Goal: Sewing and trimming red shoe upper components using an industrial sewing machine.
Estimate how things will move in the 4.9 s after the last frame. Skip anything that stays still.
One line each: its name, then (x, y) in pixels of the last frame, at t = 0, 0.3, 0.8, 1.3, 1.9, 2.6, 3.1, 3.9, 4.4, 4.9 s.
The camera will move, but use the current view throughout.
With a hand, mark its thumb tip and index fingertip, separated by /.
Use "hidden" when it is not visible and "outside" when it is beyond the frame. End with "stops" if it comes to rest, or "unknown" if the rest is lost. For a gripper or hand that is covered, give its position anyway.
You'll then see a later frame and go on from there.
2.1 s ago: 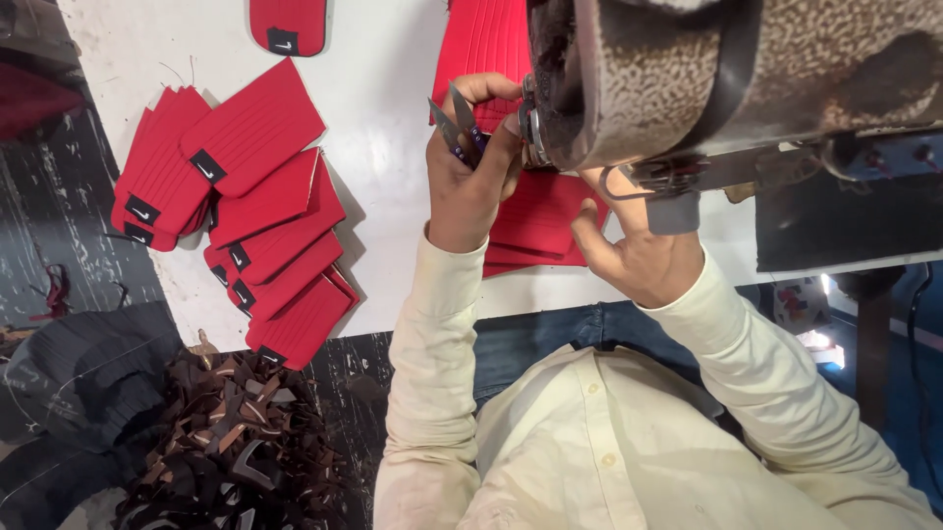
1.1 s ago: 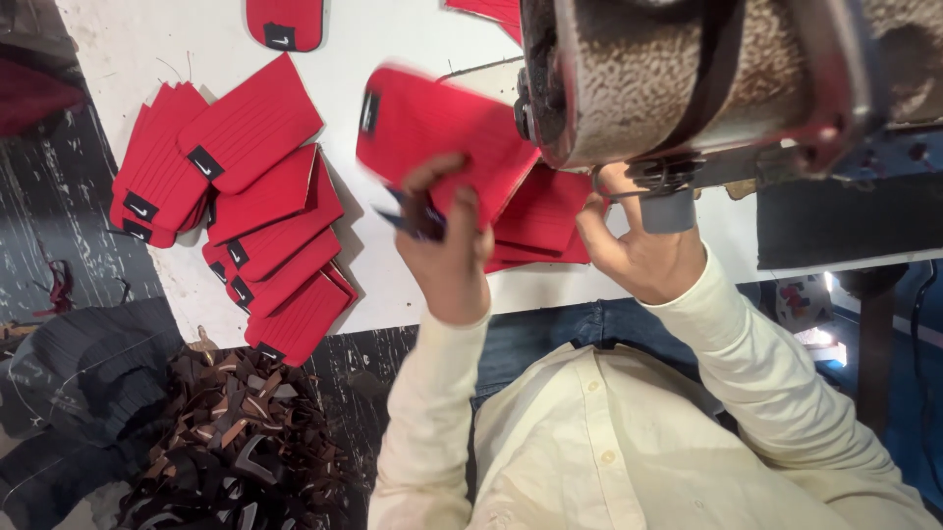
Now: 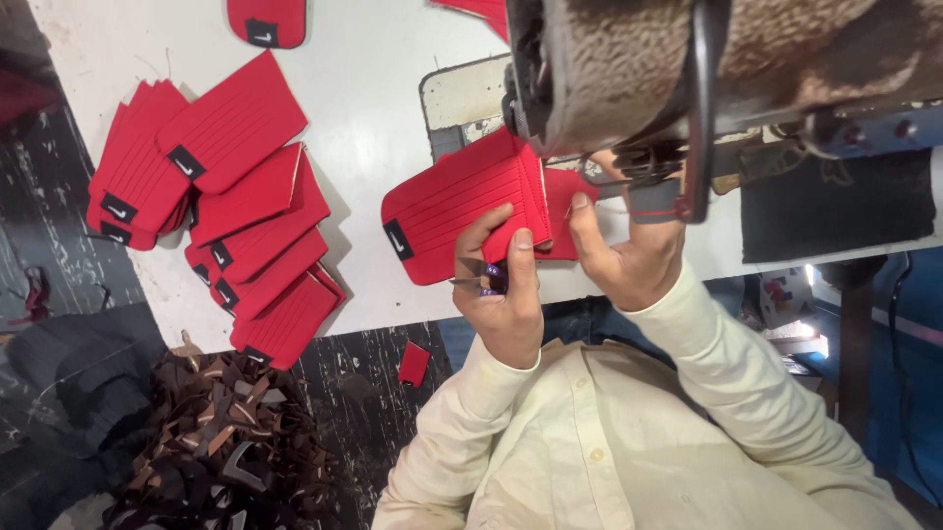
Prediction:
purple-handled thread snips: (483, 277) (490, 271) (491, 269) (501, 266) (491, 221) (482, 180) (490, 167) (437, 151) (309, 64) (222, 87)
red shoe tongue with black label: (464, 209) (472, 201) (464, 199) (472, 197) (459, 153) (444, 109) (446, 103) (381, 76) (437, 57) (437, 57)
red shoe tongue with black label: (563, 206) (563, 206) (563, 206) (563, 206) (563, 206) (563, 206) (563, 206) (563, 206) (563, 206) (494, 197)
red shoe tongue with black label: (267, 18) (267, 18) (267, 18) (267, 18) (267, 18) (267, 18) (267, 18) (267, 18) (267, 18) (244, 62)
left hand: (524, 235)/(509, 212) (528, 231)/(512, 208) (527, 232)/(513, 199) (537, 229)/(517, 187) (527, 183)/(503, 134) (509, 145)/(500, 100) (507, 144)/(503, 83) (454, 119)/(453, 59) (339, 32)/(299, 19) (258, 115)/(183, 40)
right hand: (585, 197)/(593, 154) (554, 217)/(553, 208) (554, 218)/(551, 213) (564, 209)/(562, 203) (564, 154)/(572, 128) (598, 163)/(605, 148) (580, 101)/(589, 79) unknown

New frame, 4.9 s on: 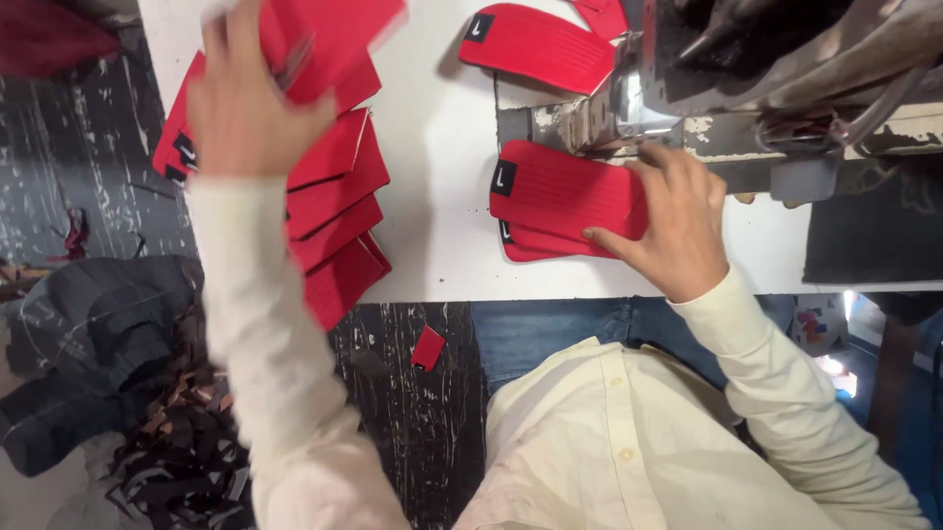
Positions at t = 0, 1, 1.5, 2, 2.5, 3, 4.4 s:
purple-handled thread snips: (295, 62) (536, 185) (531, 183) (532, 164) (534, 157) hidden (541, 26)
red shoe tongue with black label: (570, 191) (547, 96) (555, 93) (556, 79) (549, 81) (551, 75) (565, 105)
red shoe tongue with black label: (332, 37) (320, 160) stops
left hand: (324, 93)/(266, 12) (584, 140)/(573, 120) (581, 140)/(573, 122) (578, 119)/(574, 109) (580, 113)/(573, 99) (559, 119)/(573, 91) (594, 36)/(564, 16)
right hand: (590, 234)/(632, 159) (642, 196)/(655, 141) (641, 203)/(644, 151) (655, 201)/(649, 160) (667, 192)/(664, 192) (680, 141)/(671, 124) (688, 136)/(679, 98)

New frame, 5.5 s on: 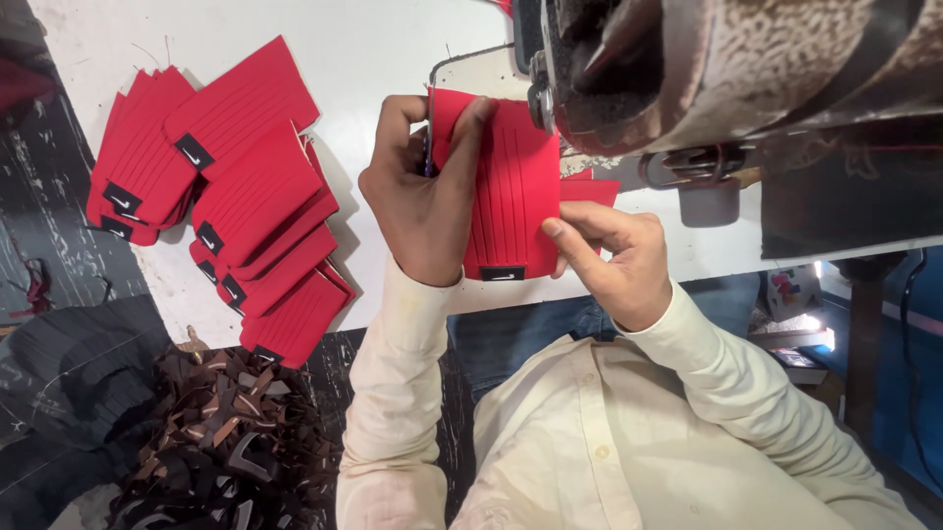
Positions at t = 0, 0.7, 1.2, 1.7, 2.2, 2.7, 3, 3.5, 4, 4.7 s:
purple-handled thread snips: (429, 140) (429, 134) (418, 121) (402, 134) (491, 185) (504, 209) (512, 261) (492, 243) (505, 244) (501, 232)
red shoe tongue with black label: (501, 185) (505, 177) (498, 178) (516, 194) (617, 187) (622, 182) (633, 178) (635, 180) (644, 153) (631, 159)
left hand: (480, 111)/(453, 128) (477, 92)/(453, 117) (465, 91)/(449, 105) (460, 122)/(448, 105) (542, 169)/(529, 112) (546, 185)/(524, 130) (552, 235)/(533, 189) (529, 208)/(526, 184) (549, 223)/(531, 171) (548, 219)/(527, 163)
right hand: (551, 229)/(544, 220) (559, 221)/(554, 200) (547, 233)/(544, 212) (582, 227)/(582, 203) (716, 164)/(744, 136) (648, 195)/(680, 170) (653, 187)/(668, 177) (648, 192)/(666, 172) (616, 198)/(647, 141) (615, 183)/(643, 141)

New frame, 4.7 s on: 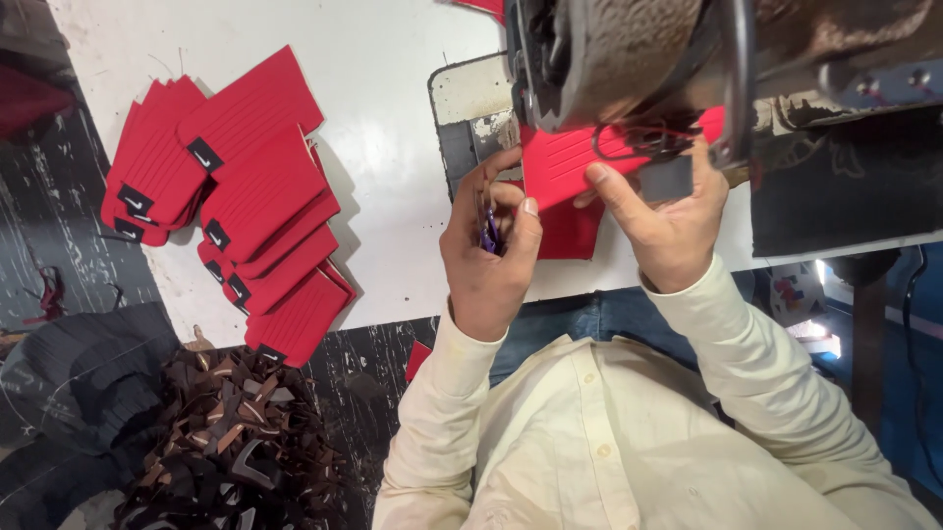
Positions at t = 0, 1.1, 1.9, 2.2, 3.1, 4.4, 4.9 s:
purple-handled thread snips: (489, 221) (489, 217) (480, 198) (476, 169) (473, 146) (442, 135) (441, 132)
red shoe tongue with black label: (611, 150) (615, 144) (563, 144) (535, 124) (503, 38) (468, 49) (467, 44)
left hand: (534, 208)/(513, 155) (531, 205)/(513, 153) (523, 179)/(502, 123) (516, 157)/(502, 99) (504, 133)/(494, 72) (500, 120)/(492, 99) (496, 114)/(486, 98)
right hand: (598, 174)/(623, 133) (592, 166)/(620, 137) (591, 145)/(606, 134) (596, 137)/(605, 130) (633, 164)/(635, 145) (564, 183)/(558, 140) (579, 187)/(557, 136)

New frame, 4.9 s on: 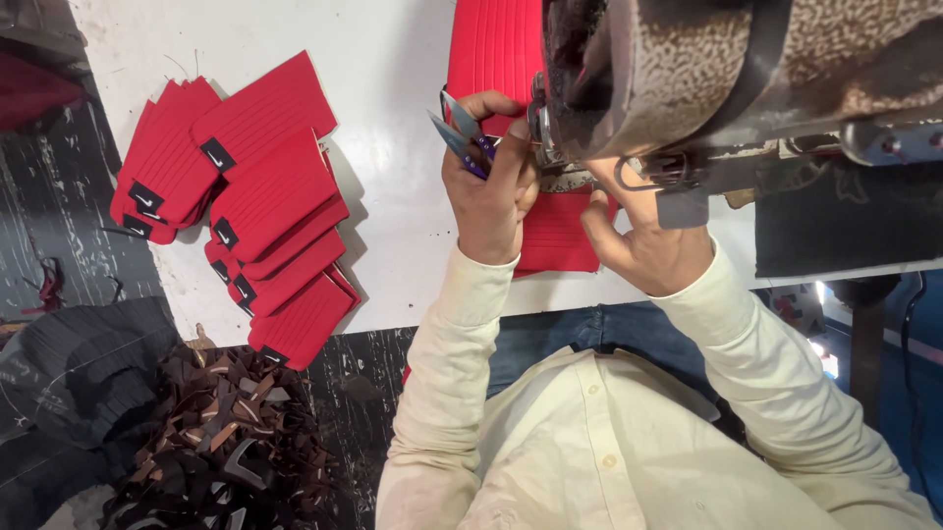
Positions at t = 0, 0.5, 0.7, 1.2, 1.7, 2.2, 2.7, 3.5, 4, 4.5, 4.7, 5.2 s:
purple-handled thread snips: (466, 141) (471, 140) (470, 133) (395, 152) (485, 277) (497, 252) (529, 249) (508, 237) (511, 227) (458, 215) (431, 214) (459, 194)
red shoe tongue with black label: (495, 56) (496, 56) (501, 60) (492, 75) (530, 116) (551, 150) (555, 179) (542, 158) (539, 151) (543, 150) (548, 189) (514, 174)
left hand: (522, 126)/(512, 110) (526, 120)/(515, 103) (526, 118)/(519, 98) (447, 129)/(436, 106) (519, 239)/(499, 221) (539, 229)/(525, 216) (522, 239)/(520, 211) (498, 229)/(517, 204) (489, 234)/(511, 202) (491, 226)/(478, 184) (457, 204)/(462, 187) (475, 184)/(475, 154)
right hand: (599, 201)/(581, 150) (602, 202)/(577, 145) (611, 201)/(574, 142) (611, 218)/(601, 169) (578, 216)/(550, 207) (565, 241)/(579, 173) (571, 227)/(573, 197) (568, 217)/(554, 190) (560, 226)/(544, 196) (563, 227)/(553, 191) (558, 228)/(564, 197) (528, 228)/(538, 203)

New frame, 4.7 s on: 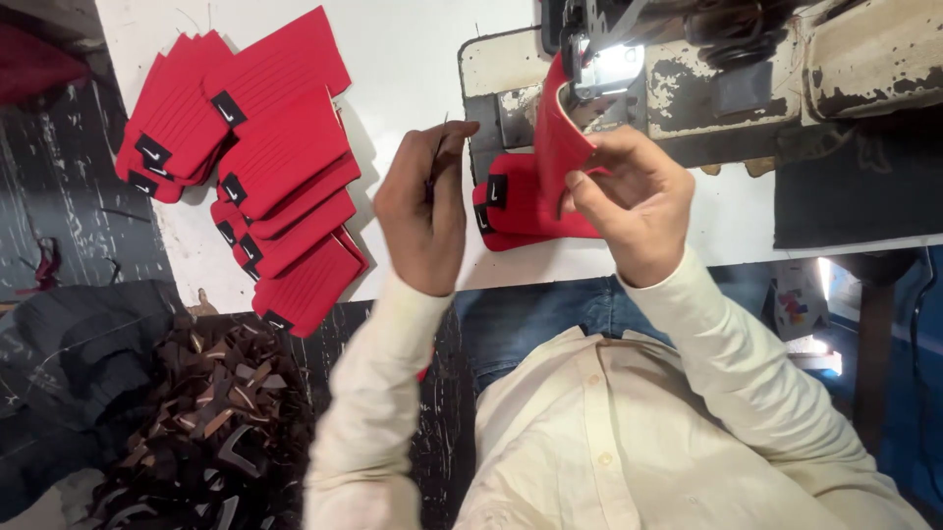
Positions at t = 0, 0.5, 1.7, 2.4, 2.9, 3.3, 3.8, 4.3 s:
purple-handled thread snips: (438, 162) (466, 149) (442, 125) (506, 251) (497, 232) (495, 211) (493, 176) (485, 145)
red shoe tongue with black label: (558, 140) (523, 129) (507, 77) (495, 177) (490, 160) (486, 139) (476, 108) (472, 80)
left hand: (465, 151)/(471, 134) (483, 137)/(484, 108) (497, 94)/(477, 41) (561, 218)/(538, 187) (552, 198)/(531, 170) (552, 179)/(533, 149) (549, 142)/(532, 112) (545, 109)/(534, 82)
right hand: (567, 181)/(575, 148) (536, 183)/(548, 158) (589, 172)/(581, 151) (620, 173)/(590, 109) (625, 177)/(590, 112) (626, 174)/(590, 116) (628, 175)/(595, 121) (625, 178)/(596, 132)

